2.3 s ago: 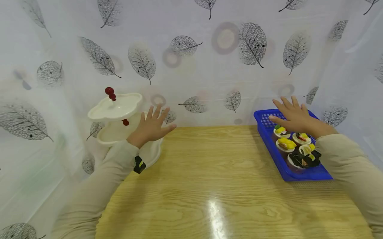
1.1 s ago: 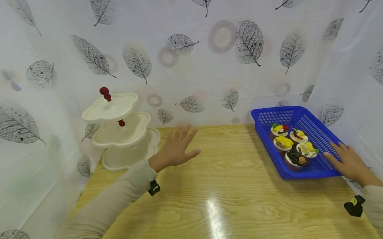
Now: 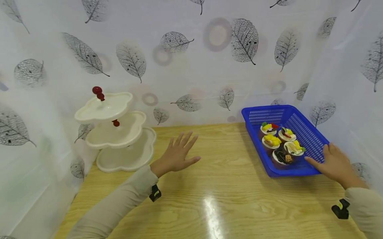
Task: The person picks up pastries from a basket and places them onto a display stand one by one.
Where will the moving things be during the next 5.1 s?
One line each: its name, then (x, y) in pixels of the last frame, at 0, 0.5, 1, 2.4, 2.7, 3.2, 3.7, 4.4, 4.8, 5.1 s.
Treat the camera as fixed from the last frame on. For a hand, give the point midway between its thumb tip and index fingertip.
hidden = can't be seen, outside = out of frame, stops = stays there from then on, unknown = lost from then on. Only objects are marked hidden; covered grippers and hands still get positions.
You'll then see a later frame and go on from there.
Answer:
blue plastic basket: (285, 141) (264, 143) (241, 145) (222, 145) stops
chocolate-topped pink cake: (282, 158) (282, 158) (282, 158) (282, 158) (282, 158) (282, 158) (282, 158) (213, 161) (213, 161) (217, 162)
right hand: (317, 151) (293, 153) (267, 154) (246, 148) (247, 127) (240, 127) unknown

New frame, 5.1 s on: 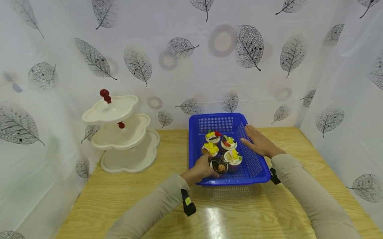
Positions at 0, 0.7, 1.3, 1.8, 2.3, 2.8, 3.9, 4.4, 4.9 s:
chocolate-topped pink cake: (219, 167) (222, 169) (222, 167) (212, 155) (182, 133) (151, 117) (110, 101) (113, 106) (113, 106)
left hand: (217, 167) (220, 170) (221, 168) (210, 153) (178, 132) (148, 117) (106, 99) (110, 103) (109, 102)

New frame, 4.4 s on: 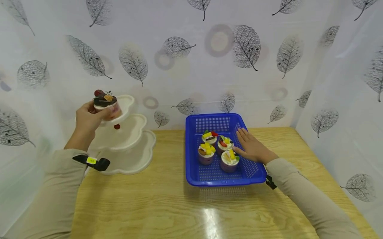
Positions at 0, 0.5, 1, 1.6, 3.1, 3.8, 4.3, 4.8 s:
left hand: (104, 103) (103, 102) (118, 101) (189, 135) (228, 159) (229, 163) (231, 165) (230, 156)

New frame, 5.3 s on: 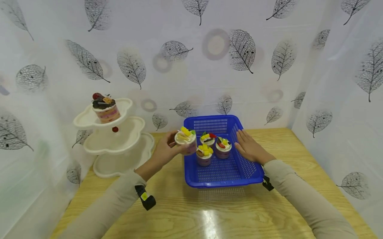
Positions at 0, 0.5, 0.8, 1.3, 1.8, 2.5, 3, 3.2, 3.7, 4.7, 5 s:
cream cake with yellow and green garnish: (186, 141) (145, 139) (133, 140) (124, 138) (109, 138) (93, 139) stops
left hand: (184, 138) (141, 137) (129, 138) (118, 136) (104, 135) (90, 136) (92, 137) (93, 137) (90, 139) (172, 146) (195, 144)

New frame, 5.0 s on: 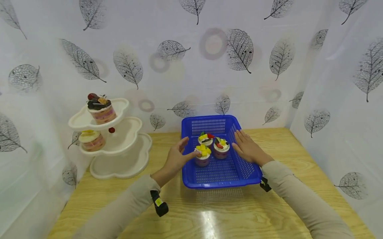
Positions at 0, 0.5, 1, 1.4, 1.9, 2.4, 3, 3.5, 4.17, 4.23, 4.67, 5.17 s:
pink cake with yellow fruit topping: (202, 155) (203, 152) (203, 153) (207, 154) (209, 156) (211, 157) (215, 157) (207, 146) (165, 136) (160, 135) (131, 132) (119, 134)
left hand: (193, 145) (204, 147) (201, 152) (204, 156) (208, 158) (209, 159) (213, 156) (206, 145) (163, 135) (158, 134) (129, 131) (117, 132)

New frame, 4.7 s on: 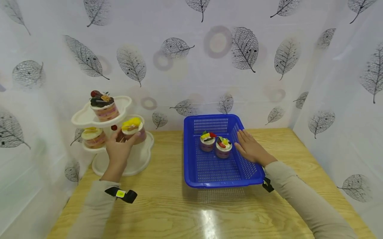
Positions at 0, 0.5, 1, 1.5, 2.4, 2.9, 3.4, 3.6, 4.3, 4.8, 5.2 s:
pink cake with yellow fruit topping: (134, 130) (122, 132) (120, 134) stops
left hand: (131, 129) (120, 130) (119, 134) (120, 135) (126, 145) (168, 132) (197, 109) (203, 115) (205, 136) (206, 140) (207, 143)

